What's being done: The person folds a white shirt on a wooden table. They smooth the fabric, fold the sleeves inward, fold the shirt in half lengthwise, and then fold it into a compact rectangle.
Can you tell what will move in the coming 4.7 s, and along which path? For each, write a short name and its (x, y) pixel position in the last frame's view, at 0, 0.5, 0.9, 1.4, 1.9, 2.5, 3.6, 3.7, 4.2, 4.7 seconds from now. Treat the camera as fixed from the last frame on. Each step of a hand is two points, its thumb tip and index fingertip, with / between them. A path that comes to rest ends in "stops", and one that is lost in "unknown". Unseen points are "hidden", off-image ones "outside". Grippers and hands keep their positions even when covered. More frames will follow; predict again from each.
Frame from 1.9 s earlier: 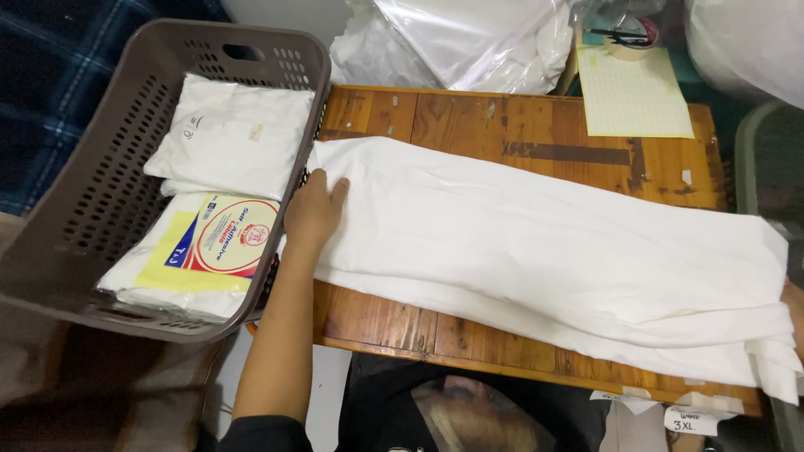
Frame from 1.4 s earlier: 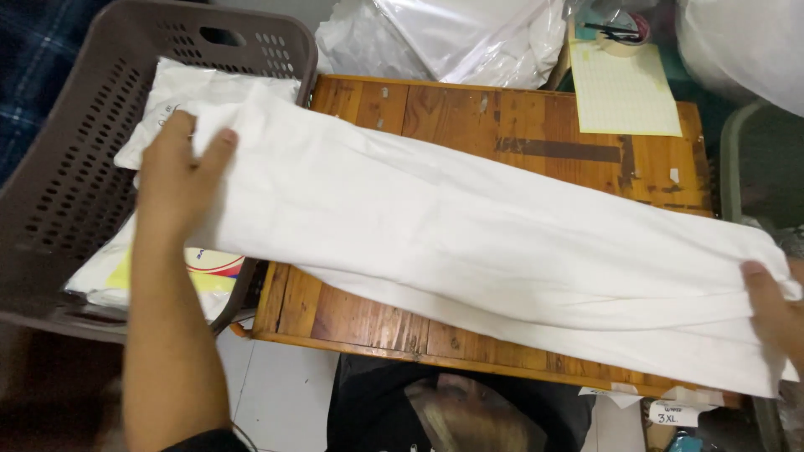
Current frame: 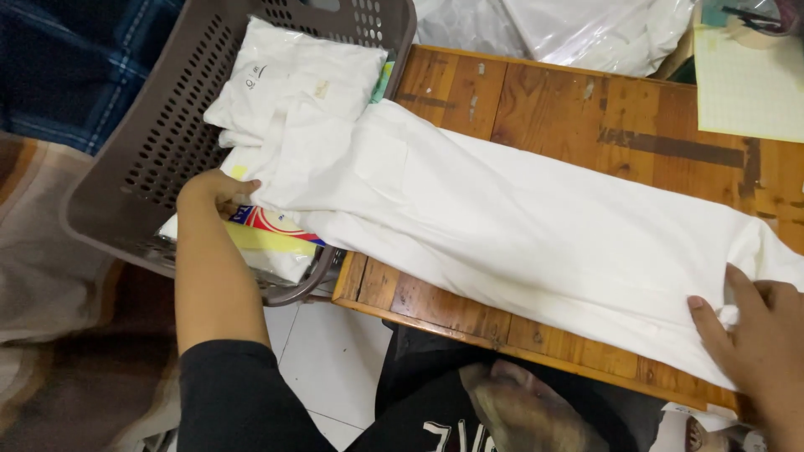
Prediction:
white shirt: (521, 226) (520, 226) (520, 236) (535, 236) (534, 234) (526, 230) (530, 240) (536, 237) (534, 233) (527, 231)
left hand: (263, 189)/(231, 195) (215, 173)/(177, 174) (357, 200)/(362, 163) (465, 282)/(453, 253) (502, 279)/(504, 232) (496, 256)/(485, 250) (396, 148)/(390, 137) (404, 151)/(403, 129) (420, 233)/(421, 216) (392, 212)/(410, 213)
right hand: (699, 305)/(732, 269) (701, 311)/(738, 291) (765, 357)/(763, 342) (803, 333)/(803, 322) outside outside/(787, 366) outside outside outside outside

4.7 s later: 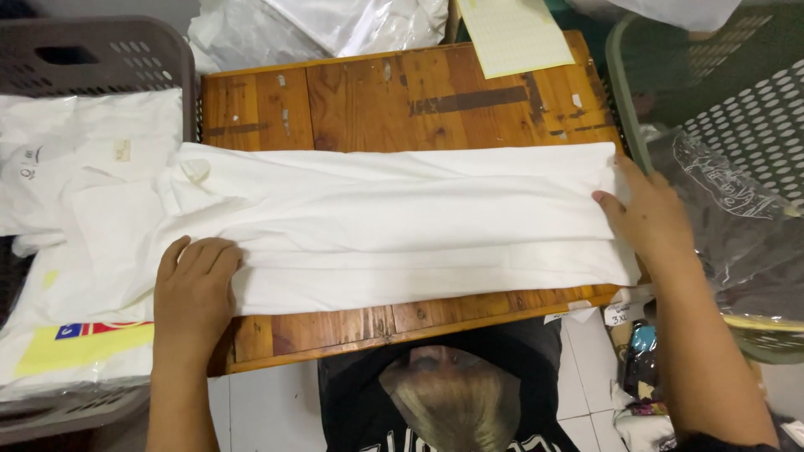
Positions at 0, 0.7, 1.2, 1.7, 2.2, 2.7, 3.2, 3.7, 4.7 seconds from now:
white shirt: (358, 230) (367, 230) (371, 225) (345, 221) (358, 225) (365, 224) (363, 220) (367, 228) (379, 211)
left hand: (216, 265)/(238, 258) (304, 210)/(299, 194) (324, 188)/(322, 166) (335, 210)/(324, 161) (301, 184)/(289, 183) (241, 233)/(229, 206) (153, 259)/(189, 226) (180, 272)/(160, 247) (102, 173)/(116, 160)
right hand: (600, 192)/(618, 156) (547, 192)/(555, 186) (504, 146)/(516, 152) (524, 152)/(530, 148) (537, 180)/(550, 174) (543, 180)/(552, 174) (544, 182)/(550, 175) (560, 183)/(558, 175) (520, 215)/(517, 168)

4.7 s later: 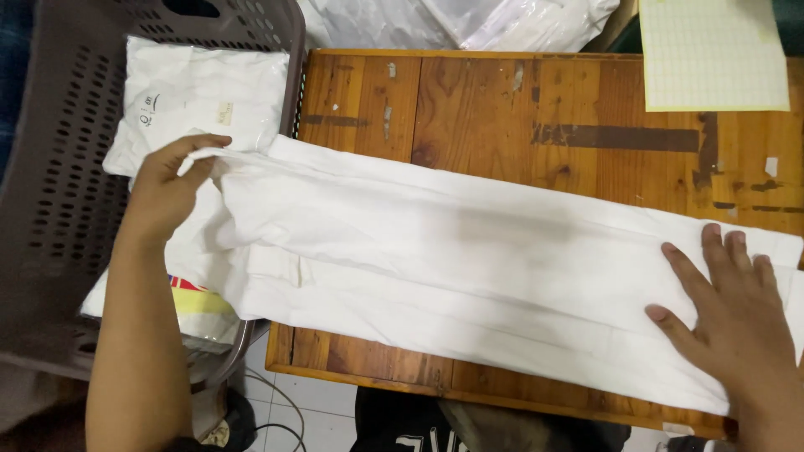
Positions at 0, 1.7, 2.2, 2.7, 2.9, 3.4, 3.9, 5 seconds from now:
white shirt: (484, 270) (447, 276) (453, 255) (447, 268) (456, 263) (440, 268) (429, 262) (429, 264)
left hand: (211, 163)/(226, 151) (67, 173)/(68, 181) (122, 214)/(119, 219) (127, 213)/(88, 187) (386, 343)/(379, 283) (396, 361)/(427, 346) (521, 441)/(535, 390) (529, 444)/(529, 410)
right hand: (656, 308)/(670, 247) (744, 336)/(728, 285) unknown

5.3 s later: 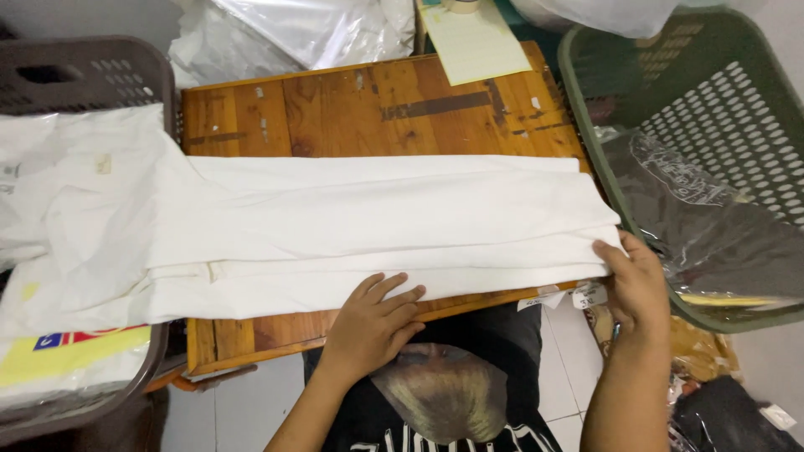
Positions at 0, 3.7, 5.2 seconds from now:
white shirt: (339, 235) (455, 228) (450, 231)
left hand: (424, 322)/(418, 312) (214, 211)/(195, 196) (332, 269)/(275, 193)
right hand: (596, 242)/(597, 231) (553, 160)/(562, 119) (418, 289)/(412, 285)

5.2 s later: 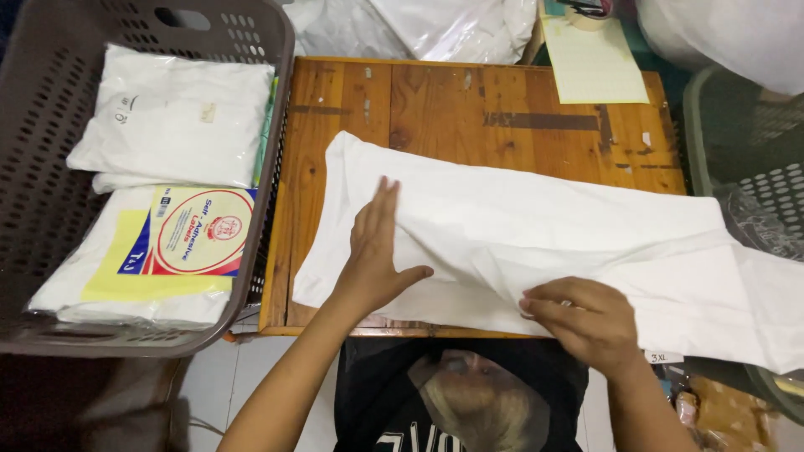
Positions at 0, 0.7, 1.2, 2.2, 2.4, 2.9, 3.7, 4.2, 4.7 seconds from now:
white shirt: (553, 257) (583, 255) (564, 256) (554, 255) (548, 249) (546, 246) (578, 258) (588, 255) (601, 254)
left hand: (431, 270)/(396, 183) (420, 198)/(381, 146) (398, 235)/(364, 192) (348, 136)/(345, 114) (345, 133)/(344, 111) (424, 187)/(415, 138) (411, 164)/(408, 148) (420, 215)/(431, 161) (433, 219)/(430, 212)
right hand: (532, 313)/(525, 308) (573, 165)/(591, 130) (571, 220)/(581, 195) (471, 153)/(465, 133) (455, 148)/(458, 126) (456, 167)/(451, 155) (547, 198)/(566, 158) (544, 229)/(549, 183) (579, 231)/(573, 224)

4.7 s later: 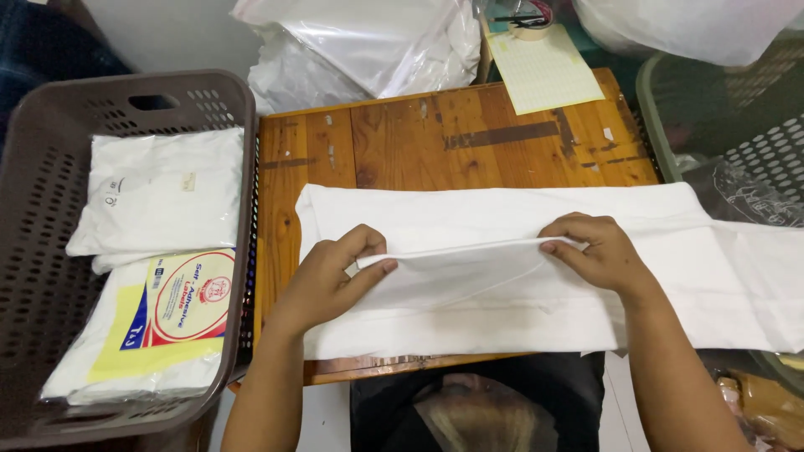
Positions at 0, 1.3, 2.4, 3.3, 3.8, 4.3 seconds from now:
white shirt: (559, 270) (571, 272) (510, 287) (514, 269) (502, 262) (522, 254)
left hand: (387, 263)/(383, 257) (455, 269)/(437, 228) (313, 327)/(292, 295) (367, 237)/(346, 200) (418, 234)/(412, 196) (541, 246)/(552, 219)
right hand: (543, 246)/(535, 239) (479, 271)/(472, 233) (567, 277)/(575, 236) outside (737, 225)/(715, 214) (775, 212)/(782, 215)

